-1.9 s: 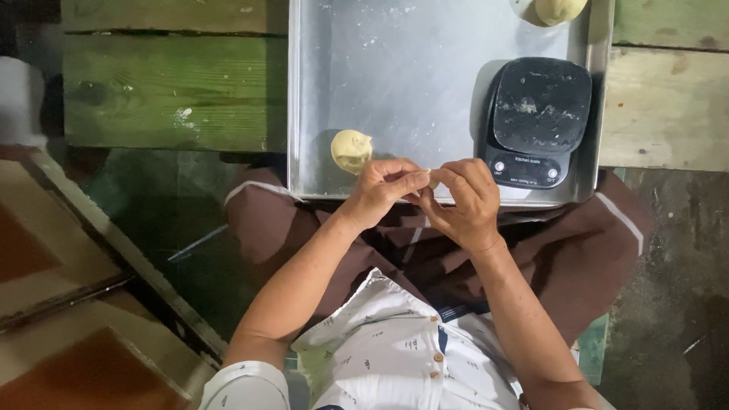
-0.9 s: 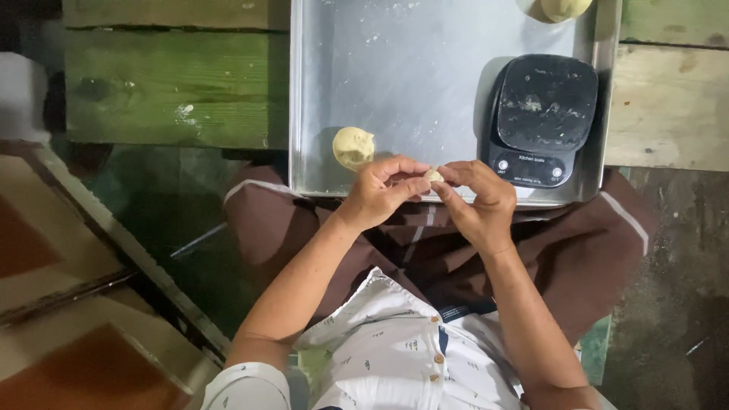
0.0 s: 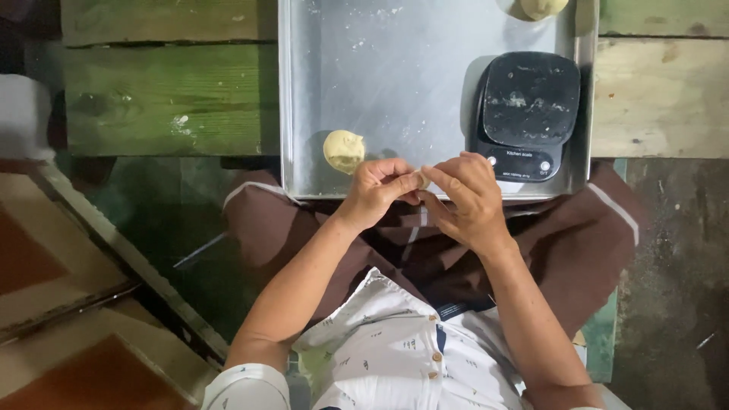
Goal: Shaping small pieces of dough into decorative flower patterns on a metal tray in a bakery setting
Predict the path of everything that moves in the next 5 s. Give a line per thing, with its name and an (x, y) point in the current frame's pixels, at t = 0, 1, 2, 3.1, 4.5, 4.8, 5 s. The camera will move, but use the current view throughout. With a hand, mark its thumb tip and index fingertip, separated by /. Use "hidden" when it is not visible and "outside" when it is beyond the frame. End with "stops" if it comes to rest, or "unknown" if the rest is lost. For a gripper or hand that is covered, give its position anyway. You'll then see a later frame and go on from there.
small pale yellow dough piece: (423, 179) (422, 176) (422, 185) (425, 184) (522, 110) (516, 109) (492, 128)
left hand: (421, 175)/(421, 179) (421, 179)/(420, 165) (418, 172)/(421, 173) (418, 181)/(418, 175) (342, 145)/(340, 146) (336, 150)/(333, 133) (338, 136)/(338, 136)
right hand: (422, 189)/(423, 169) (423, 183)/(422, 170) (415, 187)/(421, 173) (418, 187)/(422, 174) (542, 120)/(540, 107) (523, 112)/(522, 105) (498, 132)/(500, 123)

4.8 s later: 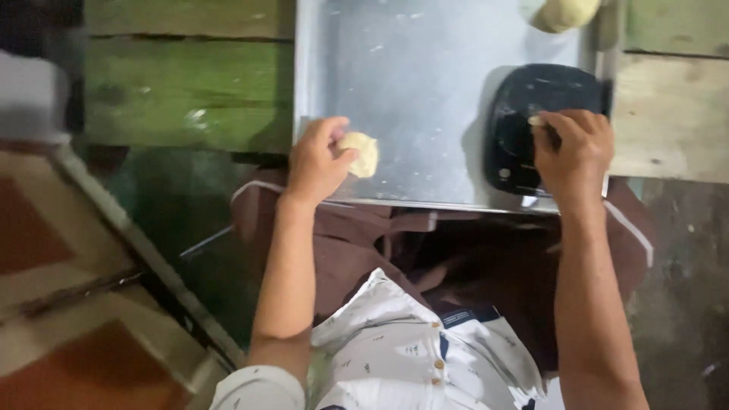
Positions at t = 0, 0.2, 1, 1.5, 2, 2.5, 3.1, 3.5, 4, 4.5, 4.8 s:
small pale yellow dough piece: (535, 121) (509, 139) (427, 185) (430, 186) (432, 187) (434, 188) (436, 182) (440, 186) (436, 185) (441, 180) (440, 186)
left hand: (350, 151)/(349, 134) (353, 138)/(353, 138) (430, 181)/(432, 188) (436, 186)/(440, 193) (439, 198)/(445, 196) (430, 184)/(434, 184) (432, 183)/(429, 181) (436, 188)/(435, 178) (434, 182)/(432, 180) (436, 186)/(437, 176) (435, 188)/(434, 182)
right hand: (542, 124)/(542, 117) (516, 144)/(518, 135) (427, 196)/(430, 181) (425, 199)/(431, 180) (428, 195)/(430, 187) (436, 194)/(434, 177) (440, 179)/(441, 182) (450, 186)/(443, 182) (438, 197)/(440, 180) (445, 188)/(447, 178) (448, 191)/(442, 182)

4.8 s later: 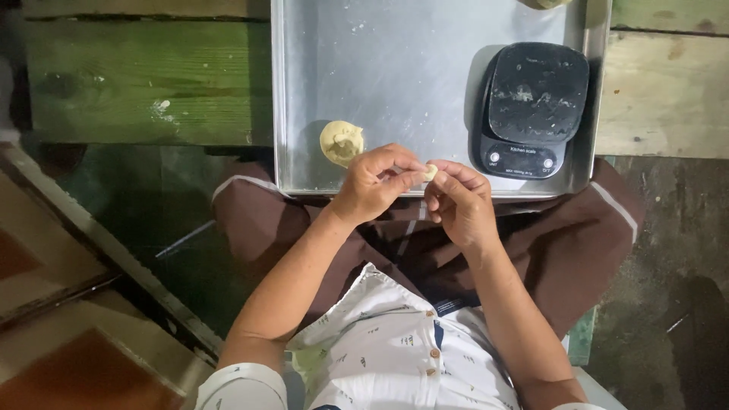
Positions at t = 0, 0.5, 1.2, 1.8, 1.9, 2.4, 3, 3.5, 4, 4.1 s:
small pale yellow dough piece: (429, 172) (428, 174) (430, 174) (426, 173) (427, 173) (431, 170) (426, 187) (433, 173) stops
right hand: (437, 177)/(431, 168) (434, 178)/(435, 172) (437, 178)/(432, 171) (423, 187)/(431, 164) (424, 182)/(432, 163) (441, 172)/(433, 163) (433, 181)/(430, 174) (430, 178)/(436, 161) (426, 180)/(433, 163) (430, 174)/(429, 166)

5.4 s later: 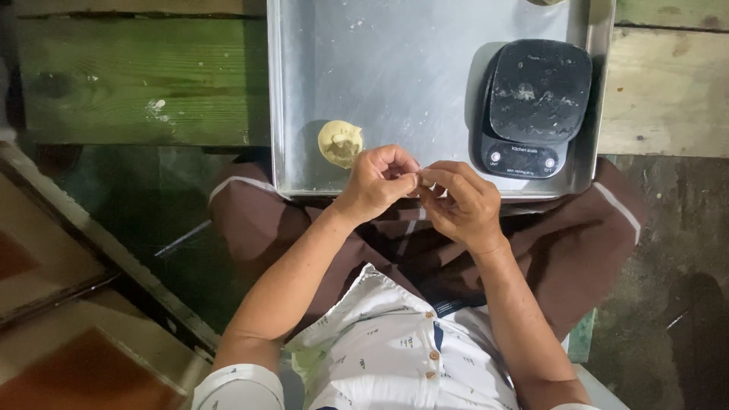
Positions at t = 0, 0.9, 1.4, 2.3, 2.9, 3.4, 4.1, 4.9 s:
small pale yellow dough piece: (418, 180) (532, 106) (525, 110) (463, 147) (419, 174) (412, 176) (417, 172) (423, 167)
left hand: (418, 179)/(418, 173) (394, 152)/(394, 152) (326, 125)/(328, 124) (319, 118)/(328, 109) (423, 179)/(426, 174) (425, 180)/(427, 176) (425, 185)/(425, 180) (418, 170)/(421, 157)
right hand: (420, 179)/(420, 175) (574, 125)/(570, 109) (529, 106)/(528, 111) (416, 192)/(410, 184) (417, 181)/(424, 160) (417, 185)/(416, 169) (414, 181)/(414, 171) (424, 175)/(428, 168)

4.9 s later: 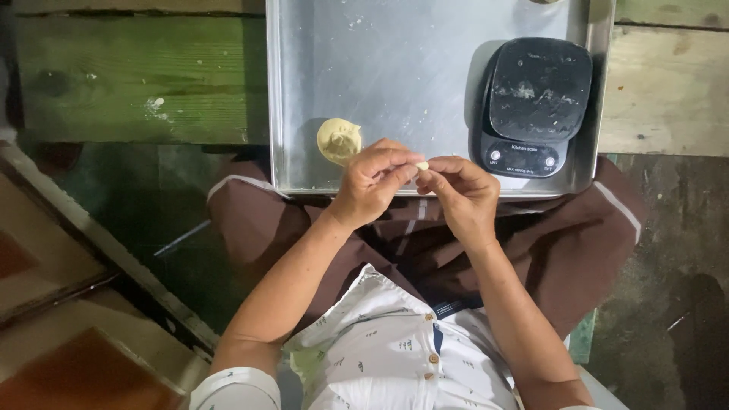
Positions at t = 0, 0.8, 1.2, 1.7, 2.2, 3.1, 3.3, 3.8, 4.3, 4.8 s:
left hand: (417, 168)/(420, 155) (415, 166)/(423, 148) (412, 163)/(425, 157) stops

